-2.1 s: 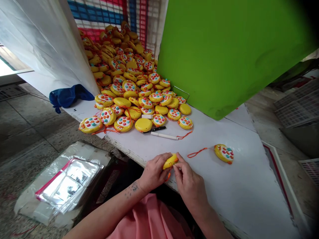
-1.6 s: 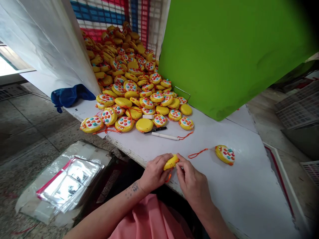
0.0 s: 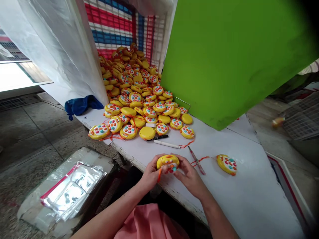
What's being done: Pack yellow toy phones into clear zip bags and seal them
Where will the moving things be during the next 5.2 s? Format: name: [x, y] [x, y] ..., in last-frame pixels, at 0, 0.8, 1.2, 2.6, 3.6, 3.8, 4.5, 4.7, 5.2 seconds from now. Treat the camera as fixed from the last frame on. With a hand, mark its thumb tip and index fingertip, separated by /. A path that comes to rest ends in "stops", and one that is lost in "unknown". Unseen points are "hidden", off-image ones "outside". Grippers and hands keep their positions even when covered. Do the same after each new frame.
yellow duck toy phone: [168, 163] [180, 166] [175, 172] [214, 150] stops
yellow duck toy phone: [187, 132] [187, 132] [187, 132] [183, 165] [173, 169] [174, 167] [177, 146] [171, 145] [175, 142]
left hand: [170, 168]/[170, 158] [159, 161]/[162, 158] [175, 170]/[173, 164] [178, 165]/[179, 158] [176, 182]/[169, 150] [176, 177]/[170, 149] [174, 149]/[170, 135] [175, 146]/[168, 137] [171, 139]/[172, 137]
right hand: [176, 168]/[176, 155] [182, 173]/[182, 161] [175, 181]/[175, 168] [179, 175]/[182, 155] [187, 166]/[177, 156] [190, 164]/[179, 154] [184, 148]/[174, 142] [182, 143]/[166, 145] [187, 142]/[170, 144]

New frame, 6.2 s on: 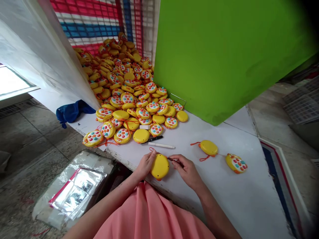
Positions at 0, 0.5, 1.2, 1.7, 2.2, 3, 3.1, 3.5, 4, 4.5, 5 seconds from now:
yellow duck toy phone: [159, 166] [159, 170] [157, 171] [157, 171] [156, 171] [155, 171] [155, 171] [154, 166] [179, 158] [200, 152] [201, 159]
yellow duck toy phone: [141, 135] [141, 135] [141, 135] [141, 135] [141, 135] [141, 135] [141, 135] [141, 135] [141, 135] [150, 132] [165, 154]
red craft knife: [177, 161] [176, 168] [176, 168] [175, 169] [174, 168] [171, 169] [171, 167] [178, 161] stops
left hand: [158, 152]/[161, 157] [159, 153]/[160, 161] [158, 153]/[159, 162] [158, 154]/[159, 162] [158, 154]/[159, 162] [158, 154]/[159, 162] [159, 154]/[159, 162] [162, 161]/[162, 153] [155, 147]/[156, 142] [145, 137]/[146, 131] [162, 150]/[163, 143]
right hand: [174, 162]/[170, 160] [169, 168]/[167, 167] [169, 166]/[167, 167] [168, 167]/[167, 168] [168, 166]/[167, 168] [167, 168]/[166, 170] [167, 164]/[166, 165] [170, 157]/[165, 153] [188, 153]/[187, 149] [199, 149]/[203, 142] [171, 152]/[169, 148]

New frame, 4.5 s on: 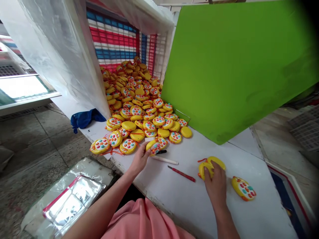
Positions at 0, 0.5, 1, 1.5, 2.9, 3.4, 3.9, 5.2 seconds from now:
yellow duck toy phone: [206, 171] [213, 179] stops
yellow duck toy phone: [156, 145] [170, 169] [168, 169] [168, 169] [201, 155] stops
yellow duck toy phone: [100, 146] [100, 146] [100, 146] [100, 146] [101, 142] [104, 141] [114, 153] [168, 171]
yellow duck toy phone: [115, 139] [115, 139] [115, 139] [115, 139] [112, 141] [111, 146] [124, 158] [147, 164]
left hand: [151, 150]/[152, 143] [168, 165]/[168, 157] [170, 173]/[164, 154] [168, 172]/[165, 155] [106, 143]/[93, 137] [107, 141]/[94, 137] [116, 157]/[106, 150] [168, 176]/[164, 155]
right hand: [204, 167]/[208, 161] [176, 168]/[174, 164] [177, 168]/[172, 166] [177, 170]/[171, 168] [171, 169]/[169, 161] [164, 175]/[161, 170] [150, 179]/[147, 171] [173, 170]/[171, 161]

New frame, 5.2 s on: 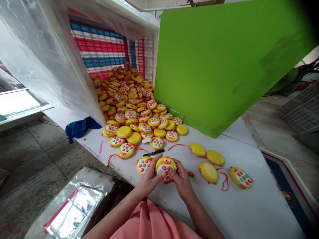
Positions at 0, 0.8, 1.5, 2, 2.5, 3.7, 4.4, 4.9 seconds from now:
yellow duck toy phone: [165, 169] [162, 172] [161, 180] [157, 177] [174, 180] [165, 167] stops
white marker pen: [162, 159] [162, 159] [162, 159] [166, 157] [187, 168] [195, 174] [193, 176] [192, 176]
left hand: [165, 174]/[161, 154] [162, 170]/[162, 158] [159, 173]/[163, 170] [161, 186]/[162, 172] [174, 186]/[179, 178] [170, 170]/[165, 158] [172, 171]/[167, 161] [171, 171]/[167, 161]
right hand: [170, 167]/[168, 159] [170, 171]/[167, 159] [172, 170]/[167, 166] [172, 161]/[169, 158] [177, 164]/[180, 167] [182, 166]/[182, 166] [179, 166]/[180, 165] [178, 167]/[179, 165]

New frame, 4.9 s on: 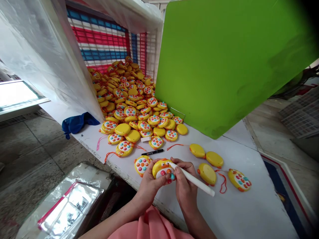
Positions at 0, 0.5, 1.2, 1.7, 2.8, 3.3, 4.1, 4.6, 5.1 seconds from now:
white marker pen: [192, 179] [191, 180] [189, 181] [188, 181] [187, 182] [188, 183] [185, 182] [192, 180] [190, 183]
right hand: [177, 168]/[178, 167] [176, 170]/[177, 168] [173, 169]/[174, 167] [172, 170]/[173, 167] [171, 171]/[172, 169] [172, 172]/[173, 170] [170, 173]/[171, 170] [178, 170]/[178, 168] [176, 171]/[177, 170]

